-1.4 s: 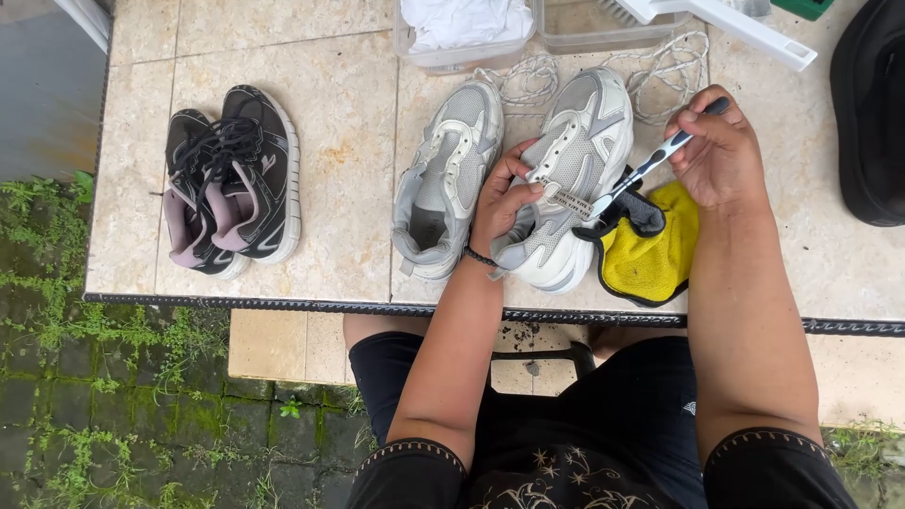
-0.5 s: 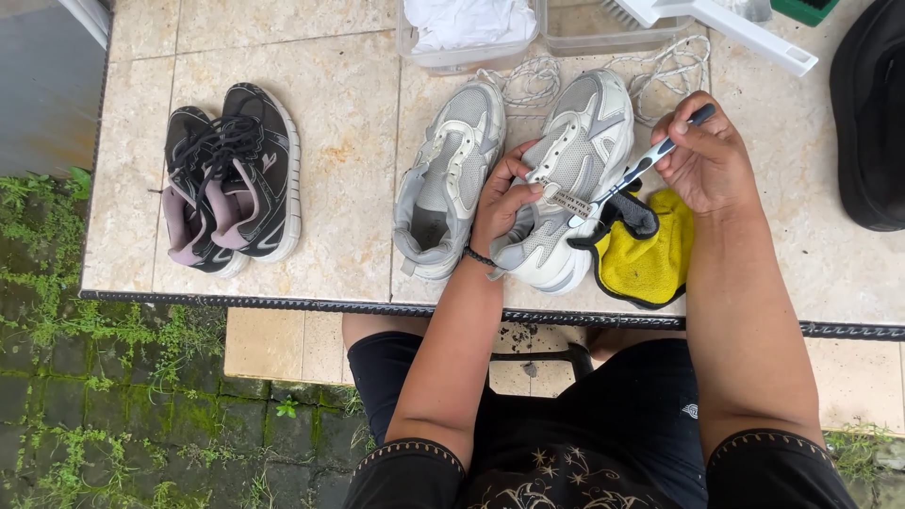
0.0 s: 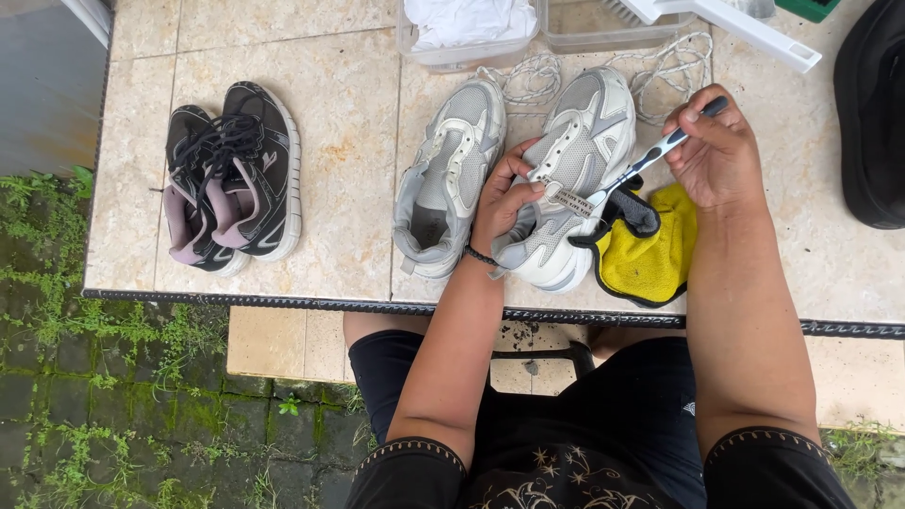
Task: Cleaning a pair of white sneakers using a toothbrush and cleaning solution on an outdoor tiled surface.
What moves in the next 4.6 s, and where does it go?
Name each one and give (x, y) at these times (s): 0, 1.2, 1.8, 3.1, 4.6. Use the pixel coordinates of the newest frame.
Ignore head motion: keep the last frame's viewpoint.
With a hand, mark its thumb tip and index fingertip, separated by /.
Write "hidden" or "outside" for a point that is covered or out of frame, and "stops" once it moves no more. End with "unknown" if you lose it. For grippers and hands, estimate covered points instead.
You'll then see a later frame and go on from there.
blue and white toothbrush: (656, 153) (683, 147) (620, 184) (589, 112) (672, 156)
left hand: (541, 187)/(530, 178) (567, 187)/(548, 185) (576, 189)/(560, 151) (574, 191)/(566, 152) (548, 247)/(534, 181)
right hand: (679, 115)/(696, 115) (726, 135)/(754, 141) (644, 228)/(652, 209) (615, 142)/(609, 117) (627, 212)/(623, 199)

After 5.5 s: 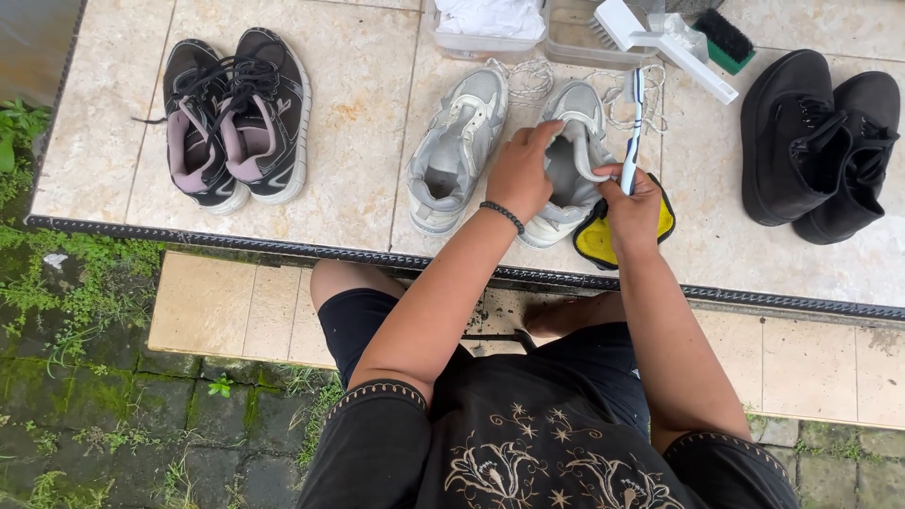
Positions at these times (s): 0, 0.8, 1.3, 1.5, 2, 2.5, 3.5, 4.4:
white and grey sneaker: (568, 160) (567, 156) (568, 146) (560, 136) (579, 144) (589, 156) (590, 153) (596, 156)
blue and white toothbrush: (633, 133) (616, 133) (649, 134) (655, 137) (657, 135) (646, 137) (622, 137) (638, 97)
left hand: (537, 168)/(557, 125) (560, 165)/(550, 135) (561, 199)/(560, 204) (581, 189)/(569, 200) (596, 243)/(610, 231) (579, 227)/(569, 188) (577, 233)/(563, 188) (582, 237)/(569, 192)
right hand: (598, 180)/(594, 169) (578, 175)/(591, 158) (628, 163)/(605, 166) (624, 168)/(607, 171) (626, 165)/(617, 159) (609, 168)/(613, 164) (637, 167)/(633, 142) (655, 128)/(649, 103)

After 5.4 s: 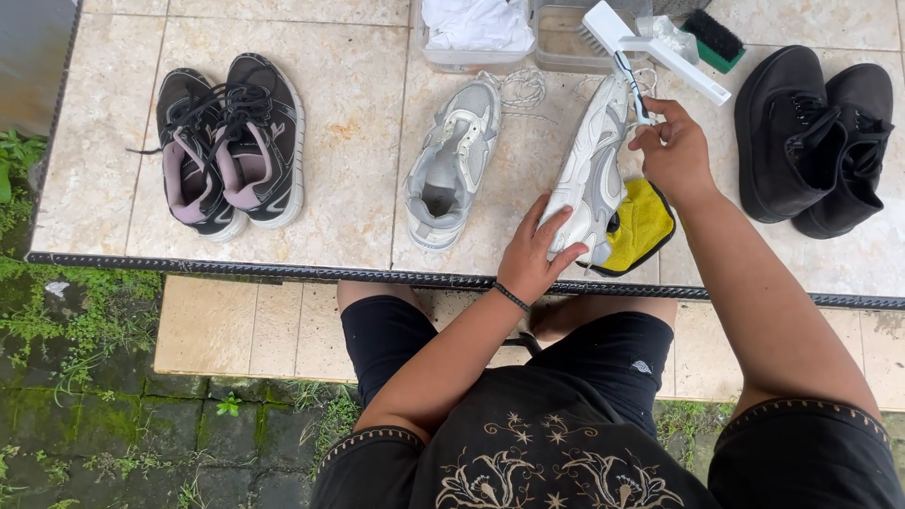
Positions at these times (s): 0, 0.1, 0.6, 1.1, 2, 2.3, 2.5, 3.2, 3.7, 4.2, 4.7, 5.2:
white and grey sneaker: (591, 170) (591, 171) (590, 172) (592, 177) (588, 181) (587, 180) (587, 179) (584, 179) (578, 184) (568, 174) stops
blue and white toothbrush: (636, 99) (629, 114) (621, 129) (621, 140) (626, 143) (614, 167) (614, 159) (621, 157) (615, 153) (592, 149) (579, 144) (581, 139)
right hand: (646, 133)/(645, 105) (639, 150)/(634, 121) (641, 166)/(631, 138) (642, 173)/(630, 147) (650, 170)/(636, 142) (645, 185)/(624, 166) (640, 182)/(626, 161) (645, 179)/(636, 157) (629, 194)/(625, 158) (596, 194)/(600, 161) (584, 183)/(586, 157) (574, 170)/(581, 151)

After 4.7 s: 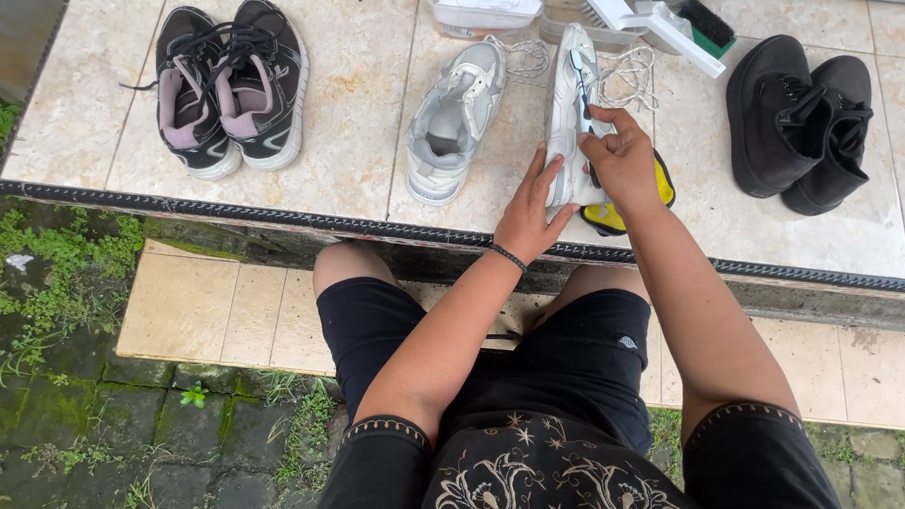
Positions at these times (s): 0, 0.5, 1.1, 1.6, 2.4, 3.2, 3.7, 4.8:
blue and white toothbrush: (584, 99) (587, 90) (587, 92) (585, 89) (586, 130) (584, 101) (583, 115) (583, 100)
right hand: (587, 139)/(590, 114) (579, 121)/(586, 104) (587, 128)/(590, 105) (580, 118)/(587, 100) (588, 172)/(594, 147) (584, 139)/(590, 117) (584, 159)/(593, 129) (580, 148)/(589, 115)

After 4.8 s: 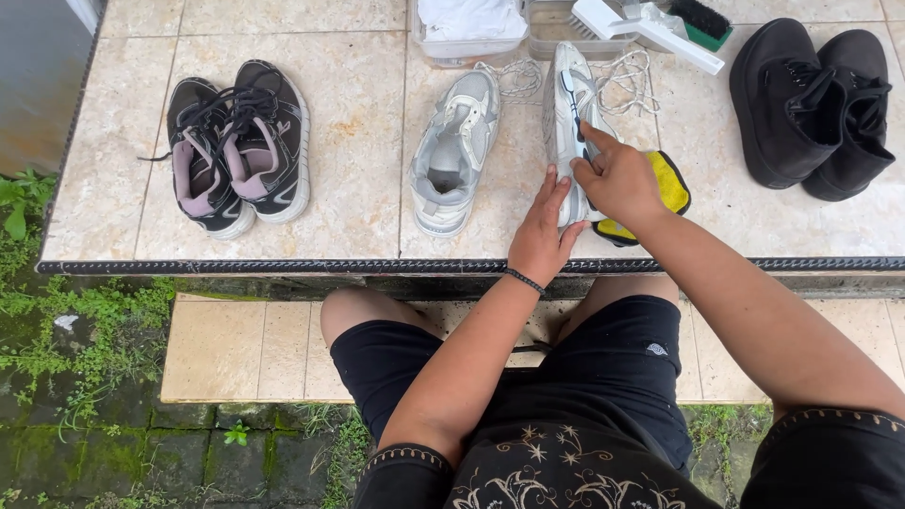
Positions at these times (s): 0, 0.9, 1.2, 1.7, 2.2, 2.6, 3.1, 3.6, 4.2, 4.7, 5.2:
blue and white toothbrush: (577, 119) (579, 93) (586, 120) (579, 128) (584, 135) (577, 130) (575, 125) (582, 121) (578, 125) (579, 122) (582, 129)
right hand: (580, 166)/(585, 132) (577, 135)/(582, 104) (588, 164)/(591, 132) (582, 172)/(583, 140) (580, 177)/(586, 140) (575, 164)/(580, 127) (571, 158)/(576, 123) (572, 156)/(579, 111) (576, 163)/(578, 125) (578, 153)/(579, 114) (581, 165)/(582, 127)

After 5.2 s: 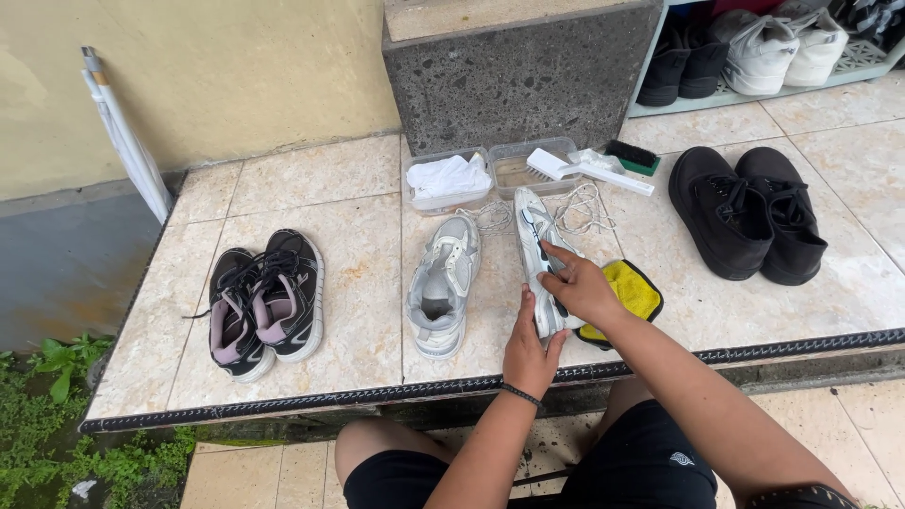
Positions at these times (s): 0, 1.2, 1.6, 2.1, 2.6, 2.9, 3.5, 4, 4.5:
blue and white toothbrush: (543, 250) (551, 264) (562, 298) (566, 318) (565, 298) (570, 311) (568, 308) (562, 324) (563, 321)
right hand: (547, 279)/(543, 249) (556, 294)/(554, 262) (571, 335)/(569, 300) (571, 355)/(570, 318) (570, 333)/(569, 298) (576, 348)/(574, 311) (573, 341)/(572, 306) (569, 356)/(566, 320) (568, 353)/(565, 316)

